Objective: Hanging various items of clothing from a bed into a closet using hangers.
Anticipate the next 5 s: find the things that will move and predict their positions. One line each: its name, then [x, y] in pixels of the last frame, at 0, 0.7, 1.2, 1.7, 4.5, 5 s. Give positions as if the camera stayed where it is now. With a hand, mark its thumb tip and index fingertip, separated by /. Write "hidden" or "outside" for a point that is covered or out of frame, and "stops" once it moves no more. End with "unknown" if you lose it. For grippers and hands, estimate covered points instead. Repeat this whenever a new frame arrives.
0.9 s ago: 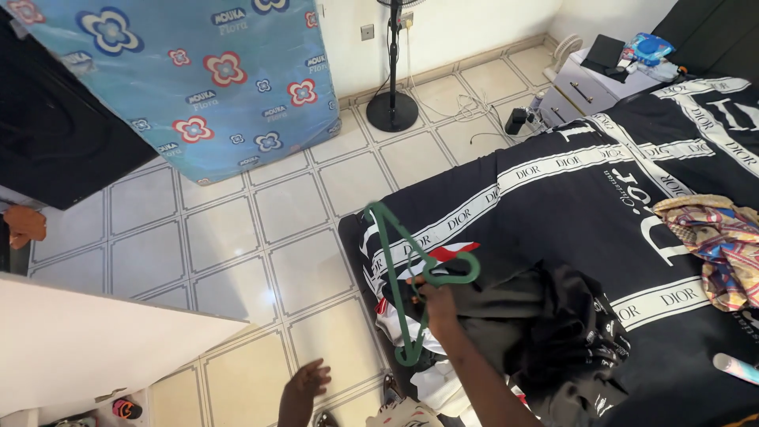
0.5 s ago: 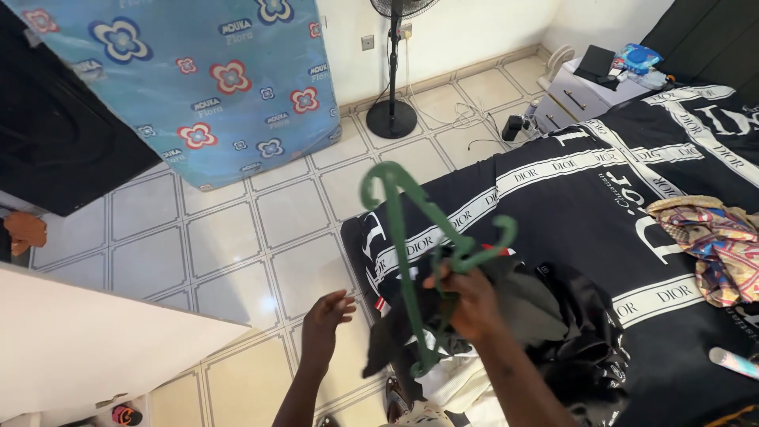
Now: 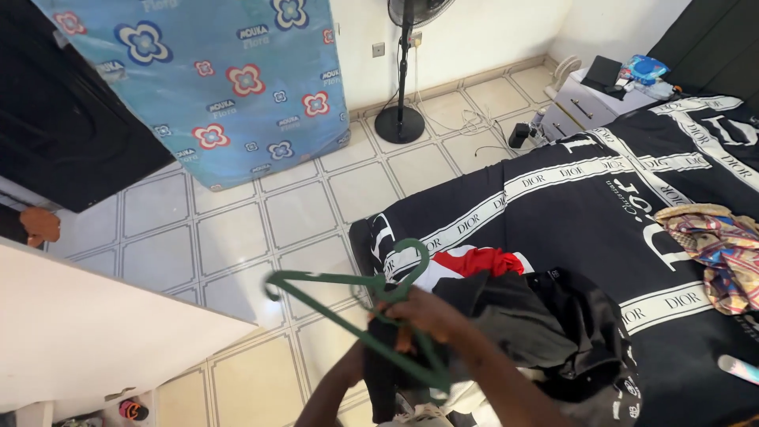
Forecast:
green plastic hanger: [370, 308] [497, 299] [410, 370] [436, 394] [383, 385] [363, 386]
plain black garment with white label: [474, 326] [376, 406] outside outside hidden hidden
black garment with blue print: hidden hidden hidden hidden [365, 383] [341, 383]
left hand: [389, 348]/[399, 336] outside outside outside unknown
right hand: [393, 313]/[383, 312] [495, 296]/[490, 299] [425, 373]/[414, 371] [444, 403]/[435, 399] [386, 379]/[389, 380] [366, 380]/[361, 386]

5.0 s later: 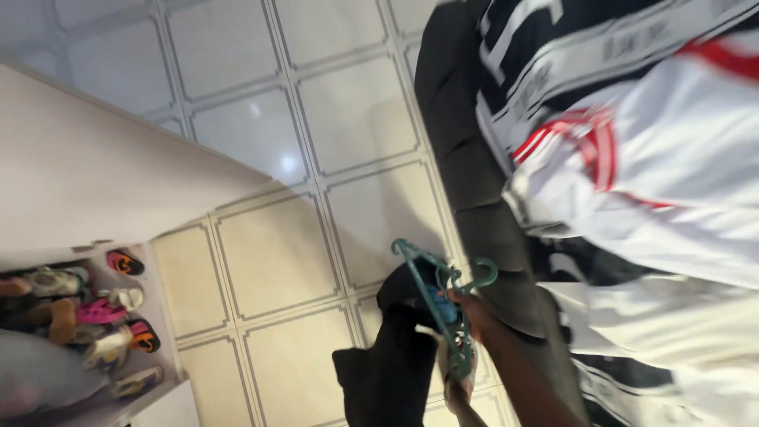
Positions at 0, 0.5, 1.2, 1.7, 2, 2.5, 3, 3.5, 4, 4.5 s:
green plastic hanger: [442, 297] [631, 326] hidden outside hidden hidden hidden hidden hidden hidden
black garment with blue print: [421, 297] outside hidden hidden hidden hidden hidden hidden hidden hidden
right hand: [449, 291]/[439, 296] [673, 343]/[627, 325] unknown

